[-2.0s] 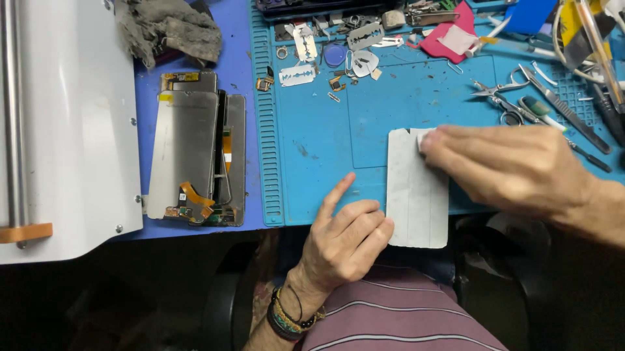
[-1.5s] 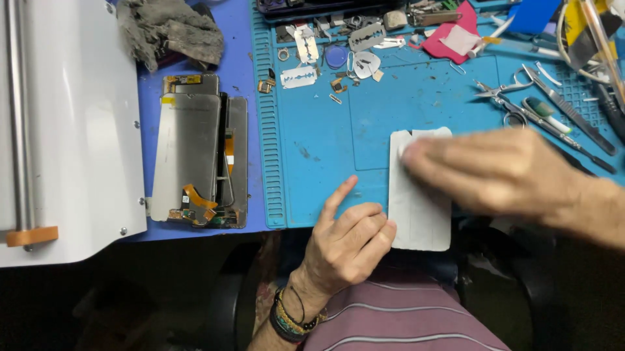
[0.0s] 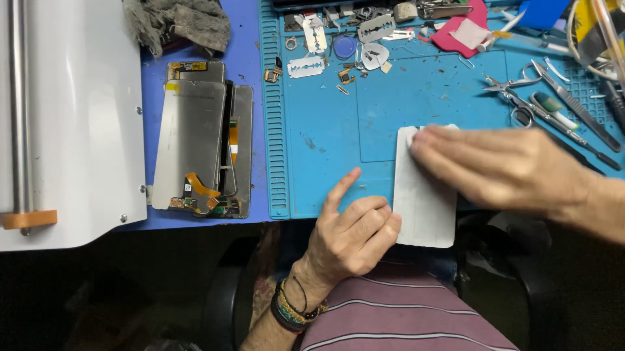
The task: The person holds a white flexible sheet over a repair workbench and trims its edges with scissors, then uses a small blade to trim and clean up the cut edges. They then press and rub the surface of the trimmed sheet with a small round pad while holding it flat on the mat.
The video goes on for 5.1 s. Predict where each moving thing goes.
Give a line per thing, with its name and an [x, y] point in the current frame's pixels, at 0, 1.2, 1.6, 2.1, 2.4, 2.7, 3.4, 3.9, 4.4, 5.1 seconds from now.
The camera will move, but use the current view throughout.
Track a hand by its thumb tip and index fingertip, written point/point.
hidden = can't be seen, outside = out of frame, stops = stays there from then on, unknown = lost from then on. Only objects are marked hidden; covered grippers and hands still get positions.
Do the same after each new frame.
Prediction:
small white round pad with dark ring: [413, 141] [399, 157] [402, 151] [415, 132] [424, 148] [409, 200] [420, 199] [429, 204] [454, 162] [439, 225]
right hand: [444, 182]/[415, 164] [428, 204]/[402, 183] [429, 179]/[408, 160] [440, 190]/[413, 166] [454, 181]/[426, 163] [453, 214]/[423, 190] [465, 220]/[433, 195] [473, 223]/[444, 197] [478, 223]/[449, 198] [488, 246]/[452, 215]

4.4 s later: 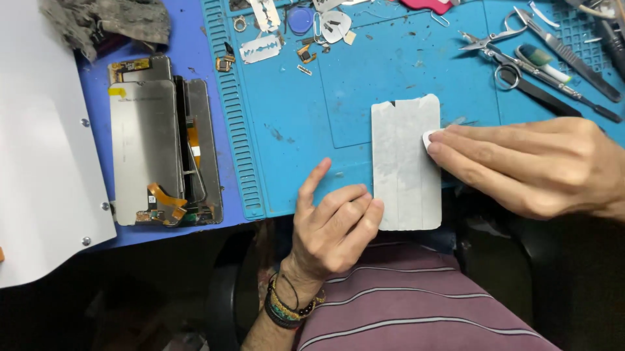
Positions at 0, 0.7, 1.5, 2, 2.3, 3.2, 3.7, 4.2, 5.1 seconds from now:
white rectangular sheet on phone screen: [406, 164] [409, 172] [407, 168] [410, 165] [411, 170] [361, 141] [411, 164] [373, 173] [398, 166]
small white round pad with dark ring: [430, 139] [419, 209] [382, 184] [371, 188] [393, 110] [468, 123] [469, 119] [471, 114] [408, 163]
left hand: [375, 206]/[378, 209] [374, 207]/[378, 211] [373, 212]/[373, 216] [373, 209]/[370, 222] [375, 213]/[373, 222] [326, 173]/[327, 161] [396, 172]/[411, 167] [370, 209]/[382, 198] [406, 212]/[415, 197]
right hand: [459, 204]/[428, 179] [472, 228]/[433, 197] [420, 210]/[392, 191] [409, 197]/[381, 175] [427, 156]/[397, 142] [520, 141]/[484, 120] [506, 154]/[477, 131] [520, 156]/[476, 114] [451, 196]/[417, 174]

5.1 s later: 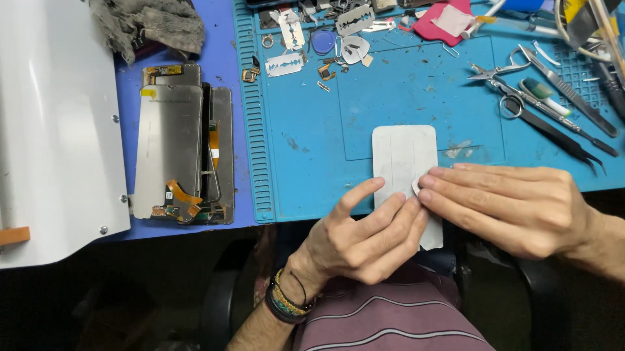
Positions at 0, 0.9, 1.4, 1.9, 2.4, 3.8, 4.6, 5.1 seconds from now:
small white round pad with dark ring: [417, 185] [429, 153] [424, 179] [414, 217] [411, 185] [399, 204] [406, 142] [388, 165]
left hand: [413, 229]/[422, 217] [401, 220]/[395, 229] [401, 221]/[399, 227] [401, 221]/[395, 229] [397, 226]/[387, 240] [396, 230]/[388, 242] [392, 231]/[385, 245] [388, 234]/[381, 249]
right hand: [456, 217]/[425, 195] [454, 210]/[428, 187] [459, 239]/[424, 211] [456, 245]/[425, 215] [448, 201]/[421, 178] [439, 227]/[410, 200] [428, 185]/[407, 166] [417, 207]/[388, 186]

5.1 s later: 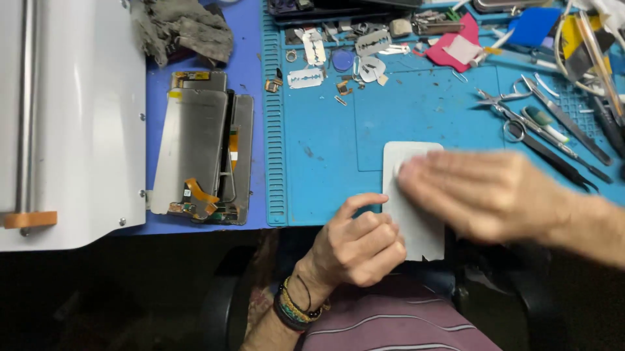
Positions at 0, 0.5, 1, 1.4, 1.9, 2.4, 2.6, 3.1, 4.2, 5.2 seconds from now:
white rectangular sheet on phone screen: [413, 201] [420, 189] [418, 185] [417, 203] [417, 205] [421, 194] [418, 190] [417, 192] [415, 197] [416, 191]
small white round pad with dark ring: [399, 170] [390, 192] [394, 195] [389, 147] [384, 154] [388, 174] [379, 203] [380, 202] [401, 168] [405, 204]
left hand: [399, 234]/[389, 249] [409, 245]/[398, 257] [408, 246]/[405, 244] [408, 246]/[410, 241] [407, 249]/[408, 243] [408, 245]/[404, 246] [414, 241]/[409, 242] [411, 240]/[408, 242] [406, 240]/[407, 238] [405, 242]/[406, 239]
right hand: [425, 210]/[399, 190] [423, 221]/[393, 197] [423, 214]/[398, 193] [409, 188]/[388, 169] [409, 184]/[384, 167] [417, 195]/[391, 176] [408, 216]/[384, 192] [411, 212]/[388, 189] [424, 204]/[402, 183] [440, 227]/[414, 203]

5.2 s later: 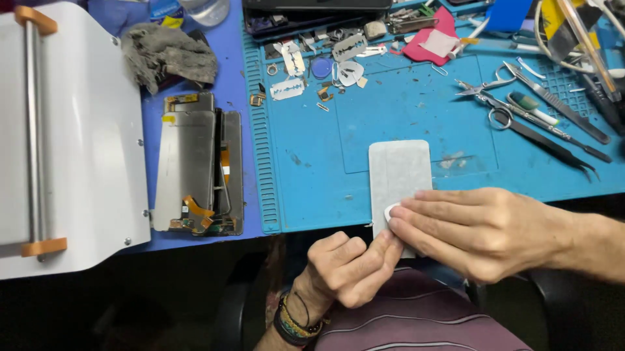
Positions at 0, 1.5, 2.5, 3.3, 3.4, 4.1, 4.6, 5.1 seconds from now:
white rectangular sheet on phone screen: [401, 199] [399, 199] [475, 166] [438, 131] [433, 127] [384, 152] [381, 152] [371, 147]
small white round pad with dark ring: [391, 213] [395, 214] hidden [484, 161] [478, 156] [438, 159] [431, 160] [480, 171]
thin white offcut strip: [368, 225] [368, 225] [478, 210] hidden hidden hidden hidden [441, 154]
left hand: [394, 250]/[397, 247] [391, 245]/[397, 245] [418, 198]/[466, 123] [424, 177]/[385, 88] [432, 173]/[379, 84] [404, 145]/[333, 83] [392, 142]/[343, 85] [377, 134]/[341, 86]
right hand: [427, 233]/[400, 211] [432, 224]/[409, 203] [524, 169]/[538, 137] [463, 155]/[470, 144] [462, 141]/[468, 142] [427, 138]/[428, 140] [424, 137]/[423, 140] [466, 148]/[467, 143]

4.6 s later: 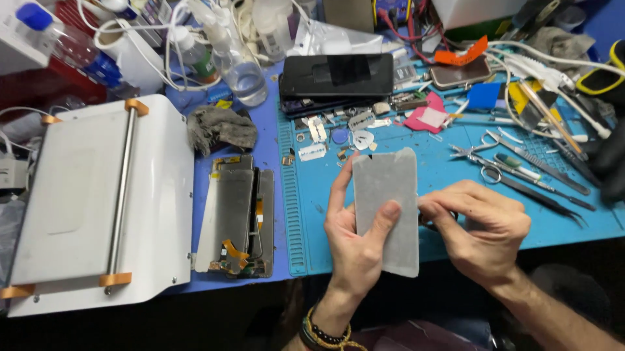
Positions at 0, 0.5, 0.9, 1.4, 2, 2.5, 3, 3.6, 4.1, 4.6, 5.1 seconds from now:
white rectangular sheet on phone screen: [387, 212] [378, 208] [372, 207] [369, 208] [378, 209] [384, 205] [383, 205] [395, 209] [377, 203] [390, 204] [402, 210]
small white round pad with dark ring: [430, 218] [473, 228] [481, 231] [436, 217] [419, 219] [447, 206] [451, 215] [443, 216] [429, 231] [447, 221] [451, 222]
left hand: [395, 204]/[354, 159] [383, 197]/[352, 159] [362, 187]/[381, 159] [365, 189]/[389, 161] [374, 193]/[386, 163] [385, 198]/[373, 163] [404, 206]/[364, 177] [414, 212]/[375, 184] [389, 197]/[363, 180] [401, 202]/[370, 179] [416, 211]/[384, 182]
right hand: [421, 199]/[421, 202] [458, 208]/[458, 204] [469, 203]/[466, 197] [412, 206]/[416, 193] [394, 193]/[393, 194] [425, 175]/[427, 183] [438, 193]/[434, 176] [429, 198]/[435, 202] [432, 211]/[428, 216] [437, 203]/[432, 188] [437, 197]/[436, 196]

